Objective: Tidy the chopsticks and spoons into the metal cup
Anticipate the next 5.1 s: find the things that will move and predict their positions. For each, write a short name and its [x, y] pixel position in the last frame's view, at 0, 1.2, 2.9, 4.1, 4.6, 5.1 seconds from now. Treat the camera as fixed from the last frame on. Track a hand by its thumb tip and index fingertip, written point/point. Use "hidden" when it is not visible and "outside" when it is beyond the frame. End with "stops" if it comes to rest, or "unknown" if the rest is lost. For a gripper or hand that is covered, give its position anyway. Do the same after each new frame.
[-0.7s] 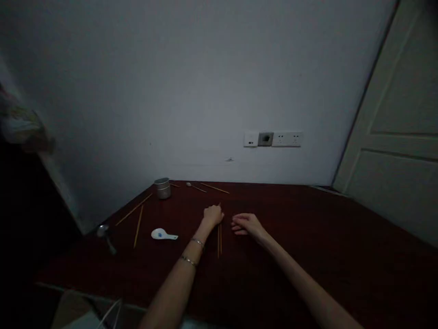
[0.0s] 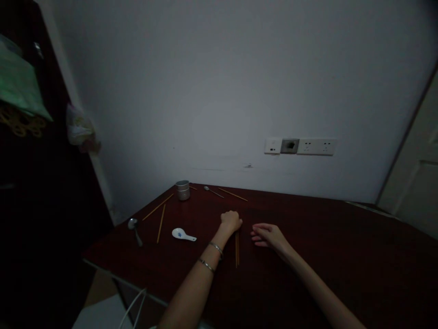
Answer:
light wooden chopstick: [158, 207] [157, 207] [208, 182] [251, 219] stops
light wooden chopstick: [162, 223] [162, 223] [226, 196] [255, 220] [254, 223] [254, 224]
left hand: [241, 220]/[236, 219] [159, 202]/[157, 204] [210, 179]/[211, 181] [252, 212]/[252, 213] stops
right hand: [253, 228]/[253, 228] [164, 218]/[168, 214] [225, 189]/[223, 196] [253, 213]/[251, 215] [252, 214]/[250, 216] [252, 216]/[250, 217]

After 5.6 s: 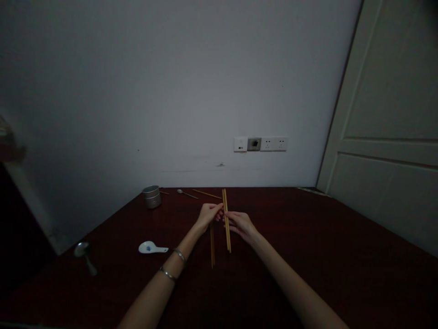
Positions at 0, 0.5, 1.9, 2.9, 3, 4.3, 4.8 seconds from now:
light wooden chopstick: [225, 220] [225, 223] [218, 243] [218, 247] stops
light wooden chopstick: [228, 221] [228, 223] [220, 244] stops
golden brown chopstick: [207, 194] [207, 194] [207, 194] [207, 190] [209, 189] [204, 188] [206, 184]
golden brown chopstick: [163, 192] [163, 192] [163, 192] [163, 192] [163, 192] [163, 189] [168, 181]
left hand: [223, 204]/[224, 212] [226, 206]/[223, 210] [220, 224]/[218, 224] [199, 191]/[196, 191] [193, 187]/[191, 187] [174, 192]/[173, 196] [175, 182]/[176, 185]
right hand: [226, 214]/[224, 214] [224, 215]/[225, 216] [231, 216]/[232, 221] [227, 202]/[226, 204] [225, 199]/[224, 201] [205, 193]/[205, 193] [208, 188]/[208, 190]

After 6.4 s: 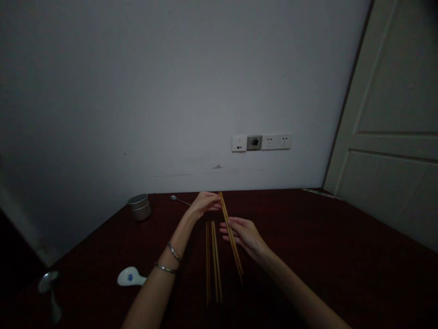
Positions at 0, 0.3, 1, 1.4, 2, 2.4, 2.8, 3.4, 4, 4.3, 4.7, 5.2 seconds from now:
golden brown chopstick: [233, 236] [232, 235] [233, 236] [233, 239] [232, 252] [233, 257] [233, 258] [231, 255] [231, 255] [230, 256] [227, 259] [227, 260]
golden brown chopstick: [230, 238] [229, 238] [231, 239] [231, 242] [230, 255] [230, 260] [230, 260] [229, 258] [229, 258] [228, 259] [225, 262] [224, 263]
left hand: [222, 199]/[222, 201] [222, 200]/[222, 201] [232, 206]/[225, 213] [230, 212]/[225, 216] [230, 228]/[227, 232] [230, 232]/[227, 232] [229, 231]/[227, 231] [227, 207]/[220, 214] [191, 200]/[191, 207] [151, 222]/[151, 228] [129, 260]/[128, 265] [85, 269]/[91, 267]
right hand: [228, 221]/[226, 220] [227, 223]/[226, 222] [229, 225]/[227, 225] [228, 228]/[227, 227] [247, 218]/[246, 222] [245, 223]/[245, 226] [244, 224]/[244, 227] [244, 226]/[244, 228] [232, 234]/[232, 235] [224, 237]/[227, 237] [221, 239]/[222, 240] [233, 229]/[232, 228]

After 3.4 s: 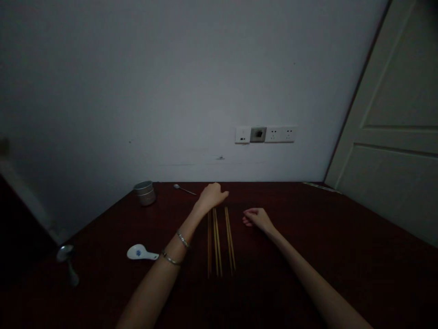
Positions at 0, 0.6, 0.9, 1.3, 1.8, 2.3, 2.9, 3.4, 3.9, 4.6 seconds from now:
long thin metal spoon: [184, 189] [184, 189] [184, 189] [184, 189] [184, 189] [184, 189] [184, 189] [185, 191] [198, 175] [236, 212]
left hand: [228, 194]/[221, 200] [196, 184]/[195, 191] [157, 203]/[156, 209] [137, 235]/[137, 240] [98, 242]/[103, 241] [136, 216]/[138, 217] [182, 194]/[184, 193] [185, 192]/[185, 193] [198, 177]/[198, 177] [238, 204]/[238, 206]
right hand: [244, 214]/[244, 215] [233, 220]/[232, 221] [225, 223]/[228, 223] [221, 224]/[222, 226] [233, 215]/[233, 215] [233, 216]/[233, 216] [233, 214]/[231, 216] [234, 216]/[232, 216] [233, 214]/[232, 215] [243, 194]/[240, 193]

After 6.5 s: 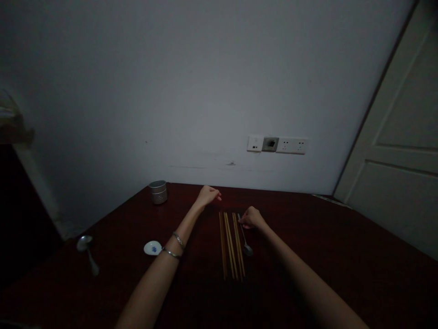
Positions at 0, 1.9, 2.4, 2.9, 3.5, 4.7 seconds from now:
wide metal spoon: [89, 253] [89, 259] [149, 227] [208, 195] [246, 209] [259, 227]
left hand: [218, 193]/[221, 197] [85, 260]/[86, 264] unknown
right hand: [237, 223]/[242, 222] [259, 225]/[260, 221] [259, 225]/[261, 220] [261, 224]/[261, 219] [259, 215]/[257, 211] [257, 209]/[257, 209]

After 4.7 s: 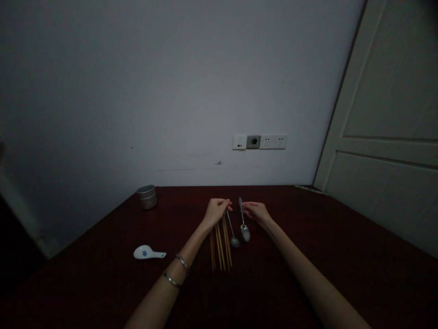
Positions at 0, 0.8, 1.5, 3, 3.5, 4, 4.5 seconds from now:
white ceramic soup spoon: [149, 253] [149, 253] [149, 253] [149, 253] [160, 241] [171, 229] [221, 195]
left hand: [230, 200]/[233, 207] [221, 201]/[225, 206] [222, 203]/[226, 208] [164, 252]/[174, 240] unknown

